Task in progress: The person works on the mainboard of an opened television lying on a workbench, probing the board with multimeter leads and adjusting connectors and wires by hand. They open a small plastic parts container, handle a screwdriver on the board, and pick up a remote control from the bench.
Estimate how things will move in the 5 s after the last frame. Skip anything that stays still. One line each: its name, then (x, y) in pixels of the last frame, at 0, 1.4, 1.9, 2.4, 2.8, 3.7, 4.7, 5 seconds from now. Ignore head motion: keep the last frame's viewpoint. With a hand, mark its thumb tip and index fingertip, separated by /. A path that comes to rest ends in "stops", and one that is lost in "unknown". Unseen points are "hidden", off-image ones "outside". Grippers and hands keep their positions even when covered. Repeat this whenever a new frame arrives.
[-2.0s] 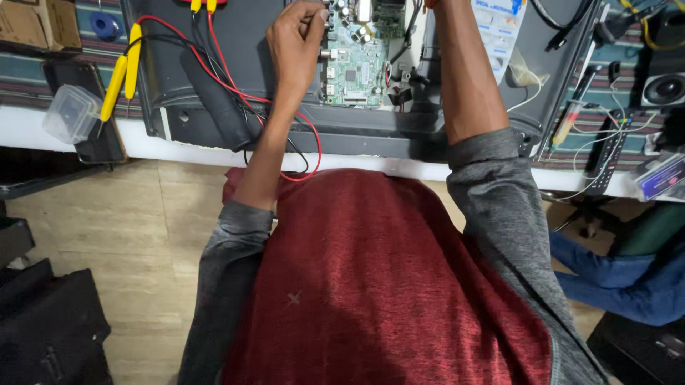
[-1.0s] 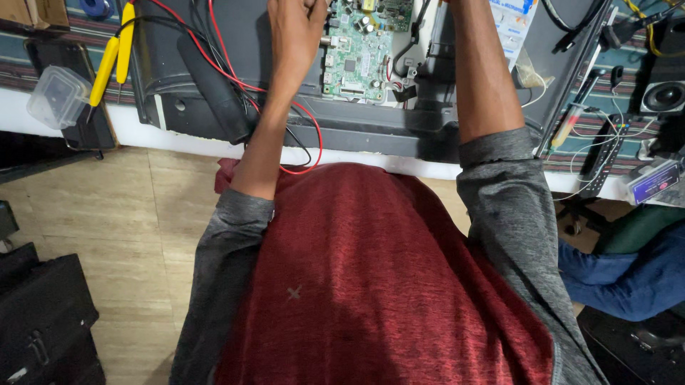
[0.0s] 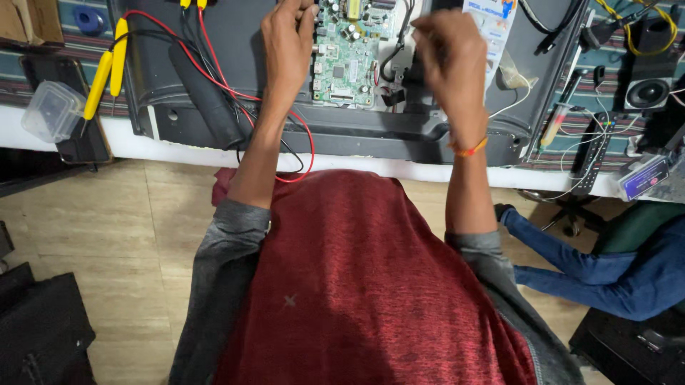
green TV mainboard: (351, 47) hidden (335, 95) stops

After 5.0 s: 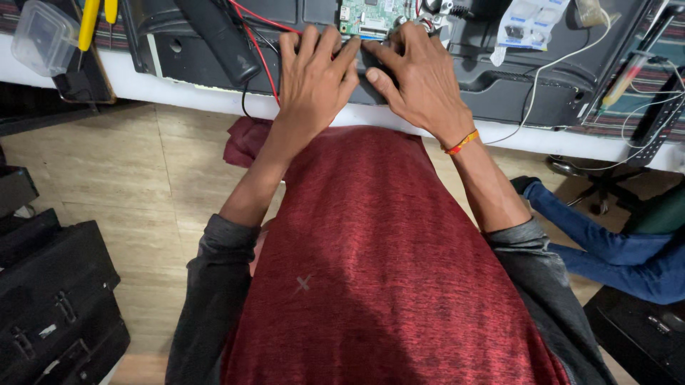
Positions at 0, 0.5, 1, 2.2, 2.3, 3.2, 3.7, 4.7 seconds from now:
left hand: (355, 62)/(356, 35) (351, 66)/(359, 36) (369, 69)/(362, 38) (363, 64)/(354, 33) (362, 62)/(354, 30) (365, 60)/(354, 33) (358, 56)/(353, 32) (360, 63)/(351, 21)
right hand: (367, 75)/(369, 43) (369, 87)/(373, 63) (371, 85)/(378, 67) (374, 73)/(383, 66) (374, 73)/(382, 65) (363, 78)/(373, 65) (349, 80)/(363, 52) (350, 72)/(362, 58)

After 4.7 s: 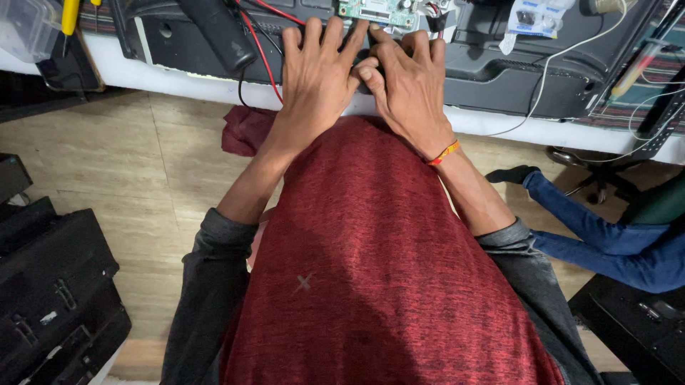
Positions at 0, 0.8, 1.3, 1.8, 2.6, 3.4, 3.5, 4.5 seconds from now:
left hand: (370, 61)/(363, 17) (376, 61)/(365, 26) (344, 21)/outside unknown
right hand: (360, 70)/(372, 55) (396, 53)/(391, 38) (431, 39)/(430, 20) (437, 24)/outside (427, 12)/outside (420, 19)/(430, 1) stops

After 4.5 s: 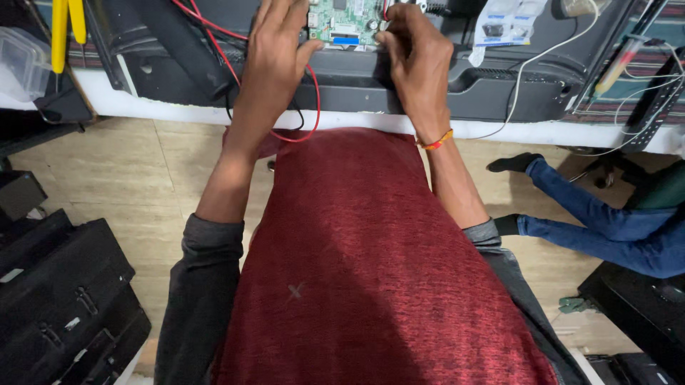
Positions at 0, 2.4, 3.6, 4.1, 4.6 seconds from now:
green TV mainboard: (348, 20) (355, 3) outside outside outside
Panasonic battery blister pack: (508, 21) hidden outside stops
left hand: (320, 46)/(310, 3) (315, 19)/(310, 11) (320, 19)/(312, 19) (320, 20)/(311, 19) (325, 21)/(317, 20)

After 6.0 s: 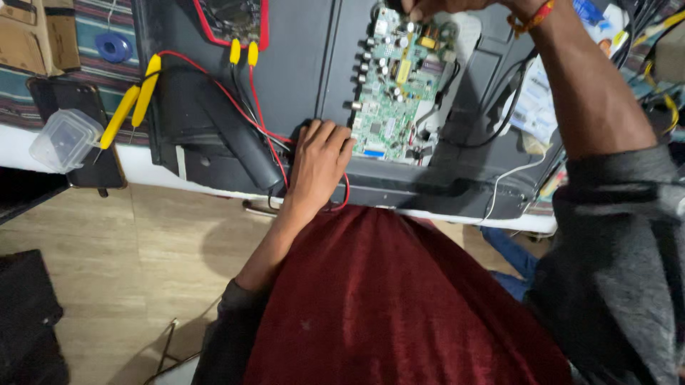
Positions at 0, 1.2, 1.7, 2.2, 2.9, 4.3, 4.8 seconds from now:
right hand: (420, 1)/(411, 6) (425, 17)/(426, 8) (423, 18)/(421, 7) (421, 24)/(417, 15) (414, 21)/(406, 18) unknown

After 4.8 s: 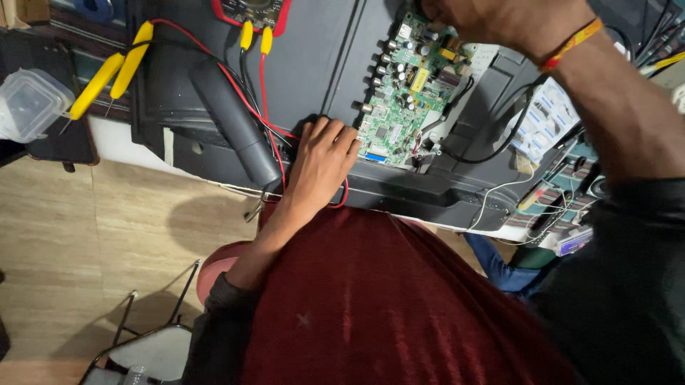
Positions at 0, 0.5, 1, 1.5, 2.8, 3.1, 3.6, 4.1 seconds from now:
green TV mainboard: (412, 92) (398, 111) (376, 156) (376, 156) hidden hidden hidden hidden
blue-tipped ribbon cable: (376, 157) (376, 157) (376, 157) (364, 162) stops
left hand: (358, 143)/(351, 138) (355, 144)/(349, 138) (350, 154)/(345, 148) (353, 186)/(348, 170) (347, 177)/(352, 161) (346, 182)/(356, 165) (352, 184)/(354, 165) (354, 185)/(356, 166)

